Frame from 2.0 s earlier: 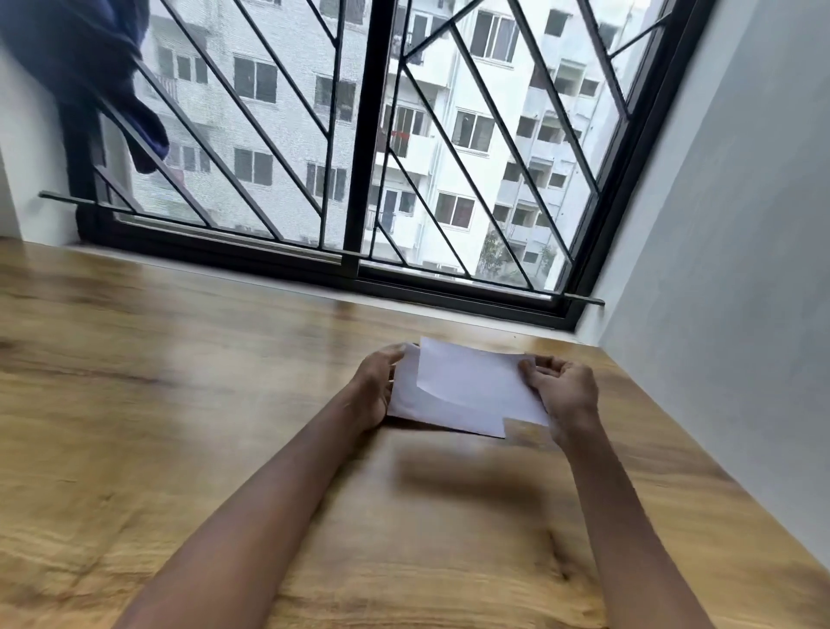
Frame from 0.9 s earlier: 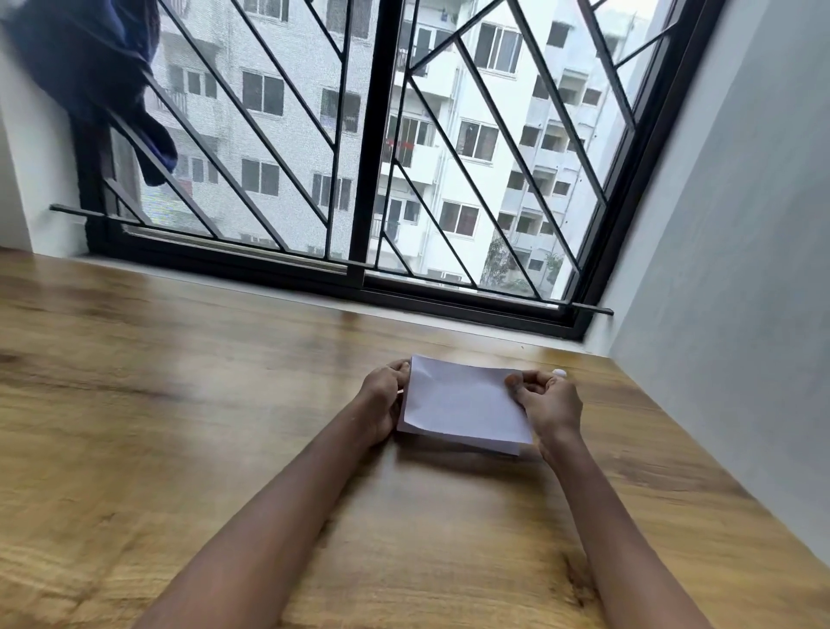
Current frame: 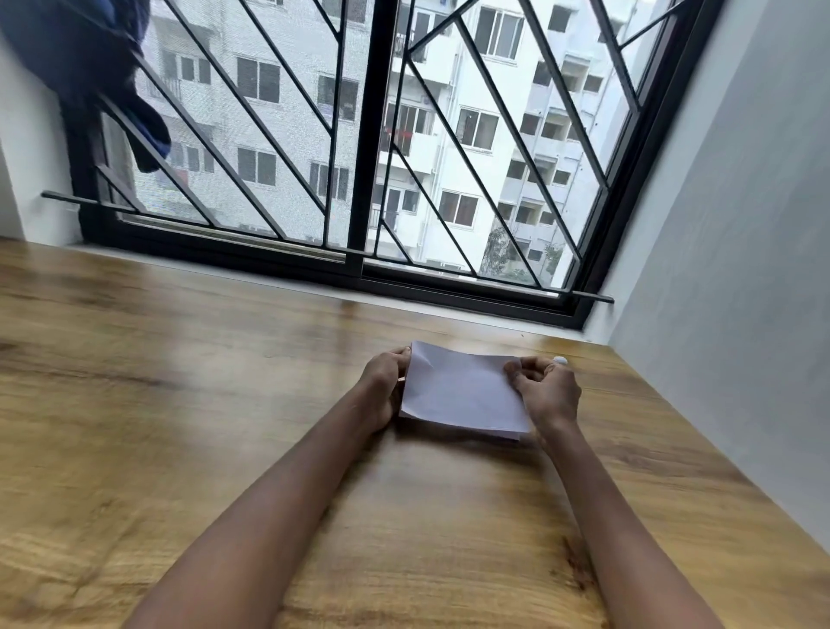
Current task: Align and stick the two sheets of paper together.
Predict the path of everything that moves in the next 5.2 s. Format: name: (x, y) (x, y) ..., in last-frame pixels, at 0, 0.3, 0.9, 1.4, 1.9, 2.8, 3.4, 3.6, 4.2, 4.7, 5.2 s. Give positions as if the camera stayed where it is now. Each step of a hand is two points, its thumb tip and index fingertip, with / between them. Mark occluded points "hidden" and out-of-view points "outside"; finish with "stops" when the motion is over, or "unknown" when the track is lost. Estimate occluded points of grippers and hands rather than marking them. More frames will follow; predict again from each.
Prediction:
white paper sheet: (464, 389) (463, 388) (454, 378) (446, 363) (451, 366) (466, 353) (463, 348) (461, 347) (468, 337) (460, 328) (458, 326)
left hand: (409, 361)/(433, 357) (410, 355)/(433, 355) (407, 353)/(418, 349) (397, 348)/(410, 346) (402, 349)/(414, 351) (437, 375)/(430, 351) (444, 380)/(432, 347) (443, 381)/(428, 346) (457, 373)/(443, 340) (426, 346)/(409, 313) (412, 333)/(407, 326)
right hand: (505, 361)/(512, 364) (505, 360)/(510, 364) (485, 357)/(498, 350) (483, 360)/(496, 365) (492, 364)/(503, 372) (506, 354)/(516, 366) (495, 378)/(509, 367) (494, 376)/(513, 359) (462, 368)/(475, 356) (475, 368)/(481, 364) (460, 382)/(468, 385)

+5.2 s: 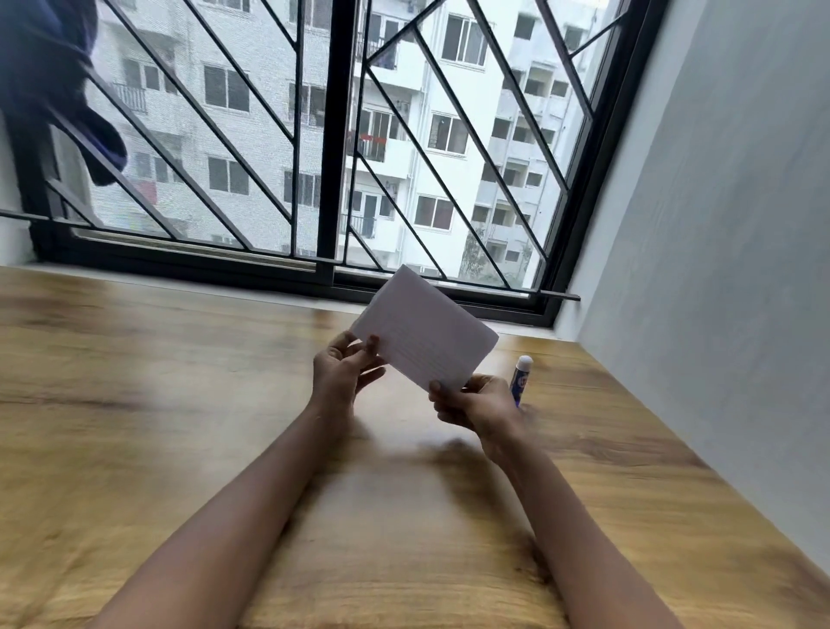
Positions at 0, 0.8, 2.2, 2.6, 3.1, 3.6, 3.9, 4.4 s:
white paper sheet: (423, 331) (415, 347) (432, 343) (429, 341) (424, 347) (430, 337) (442, 336) (435, 343)
left hand: (378, 339)/(372, 333) (347, 337)/(356, 329) (415, 396)/(421, 369) (408, 368)/(401, 337) (402, 377)/(394, 333) (421, 371)/(429, 372) (424, 379)/(431, 374) (409, 389)/(410, 384)
right hand: (427, 386)/(435, 389) (424, 397)/(430, 398) (466, 362)/(470, 372) (450, 381)/(451, 383) (434, 396)/(440, 396) (428, 374)/(430, 381) (427, 375)/(427, 375) (460, 358)/(462, 362)

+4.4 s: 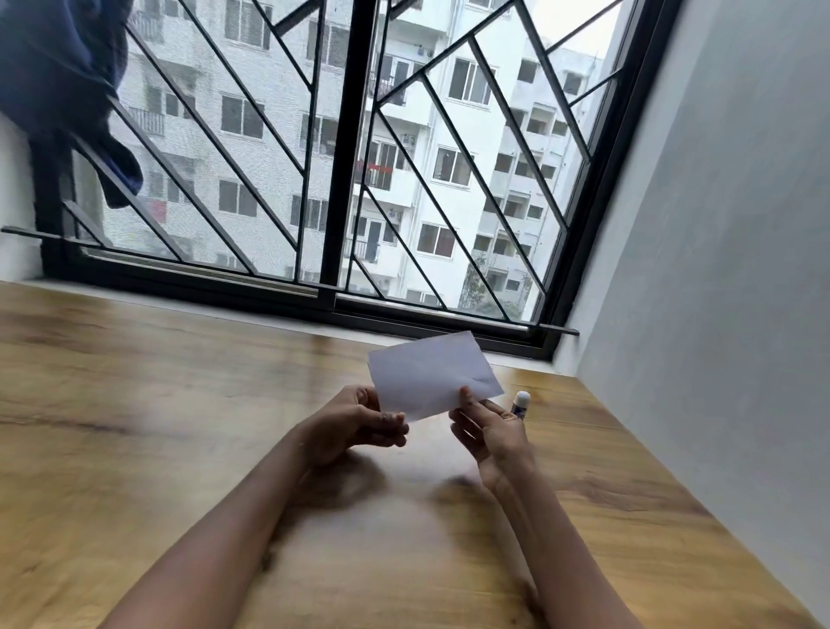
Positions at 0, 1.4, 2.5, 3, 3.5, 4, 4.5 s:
white paper sheet: (433, 376) (441, 352) (431, 384) (435, 392) (421, 462) (426, 474) (426, 474)
left hand: (405, 422)/(407, 417) (436, 412)/(432, 421) (420, 440)/(420, 446) (366, 401)/(388, 410) (388, 421)/(387, 413) (396, 435)/(395, 422) (392, 435)/(394, 430)
right hand: (457, 392)/(459, 396) (426, 411)/(434, 419) (476, 398)/(479, 395) (485, 406)/(488, 399) (466, 427)/(471, 424) (466, 450)/(475, 434) (467, 451)/(475, 443)

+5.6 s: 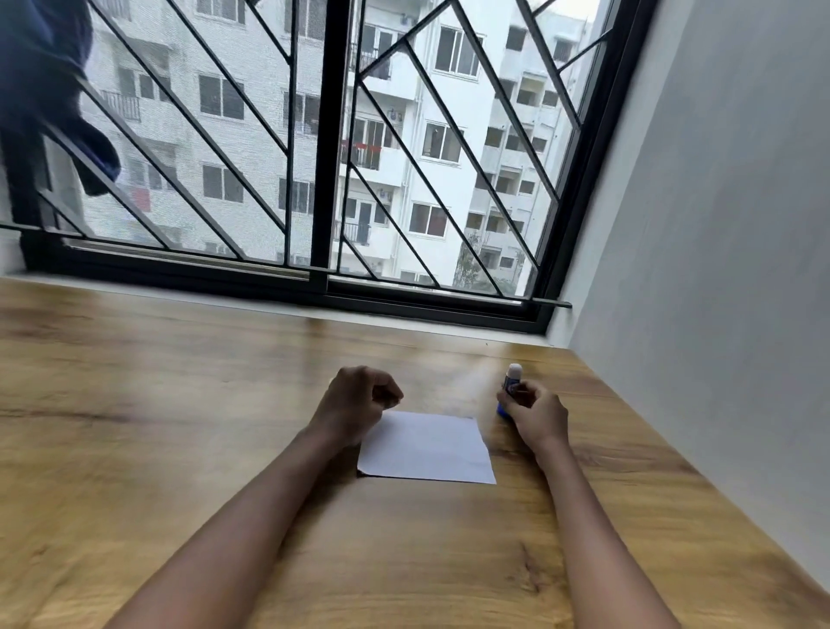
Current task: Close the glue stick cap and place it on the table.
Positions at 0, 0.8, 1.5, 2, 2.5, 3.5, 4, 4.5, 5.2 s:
blue glue stick: (508, 390) (423, 385) (416, 374) (415, 380) (413, 380) (416, 375) stops
left hand: (393, 401)/(401, 397) (430, 368)/(445, 379) (418, 373)/(425, 368) (417, 369)/(424, 374) (414, 371)/(424, 376) (417, 366)/(425, 368) (415, 365)/(421, 370) (422, 368)/(427, 371) (422, 371)/(428, 376)
right hand: (501, 390)/(510, 385) (432, 387)/(404, 400) (409, 402)/(409, 409) (402, 410)/(426, 420) (404, 407)/(409, 411) (412, 399)/(406, 409) (405, 408)/(419, 408) (406, 408)/(423, 410) (410, 400)/(413, 415)

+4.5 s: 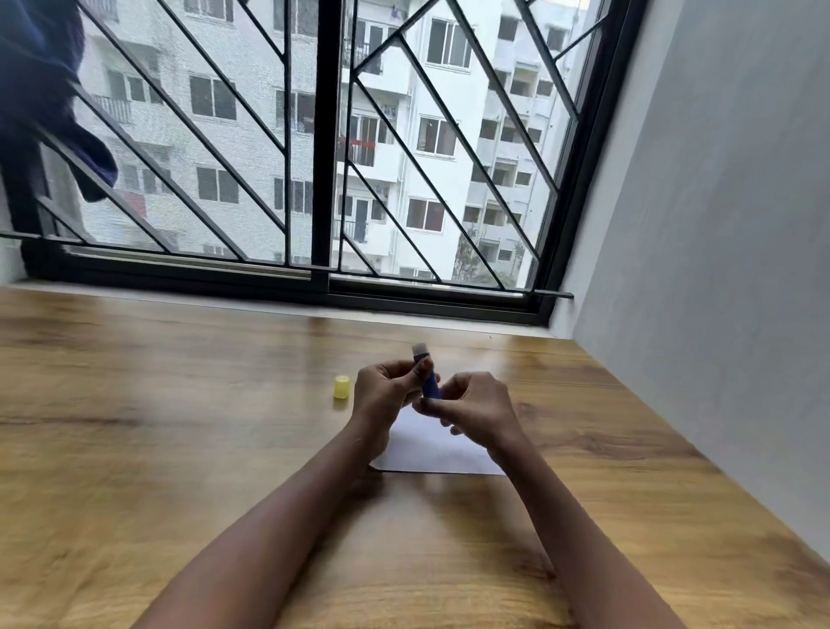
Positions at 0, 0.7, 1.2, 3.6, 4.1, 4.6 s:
blue glue stick: (427, 372) (426, 373) (431, 378) (415, 382) (413, 373) (411, 364)
yellow glue stick cap: (341, 386) (341, 386) (341, 386) (341, 386) (368, 343) (398, 294)
left hand: (429, 363)/(433, 365) (428, 366)/(434, 370) (437, 370)/(439, 374) (413, 372)/(414, 376) unknown
right hand: (414, 402)/(431, 404) (418, 395)/(421, 410) (407, 411)/(435, 417) (391, 346)/(399, 348) unknown

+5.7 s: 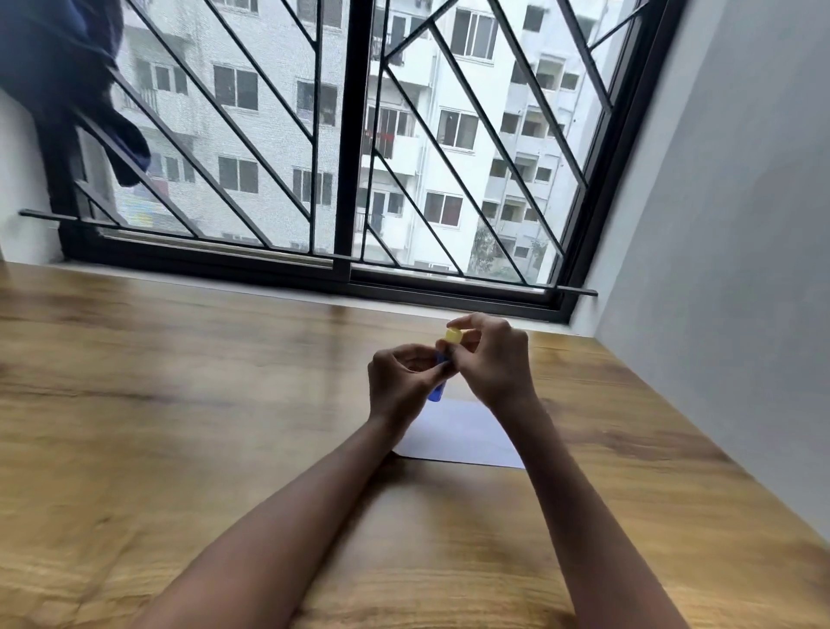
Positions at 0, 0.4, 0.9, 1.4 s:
blue glue stick: (442, 371) (448, 364) (523, 353) (525, 380)
yellow glue stick cap: (453, 336) (452, 331) (534, 328) (535, 353)
left hand: (460, 363)/(449, 355) (459, 360)/(449, 346) (444, 347)/(432, 336) (421, 343)/(417, 343)
right hand: (442, 342)/(448, 323) (435, 346)/(448, 337) (522, 338)/(531, 336) (522, 366)/(534, 366)

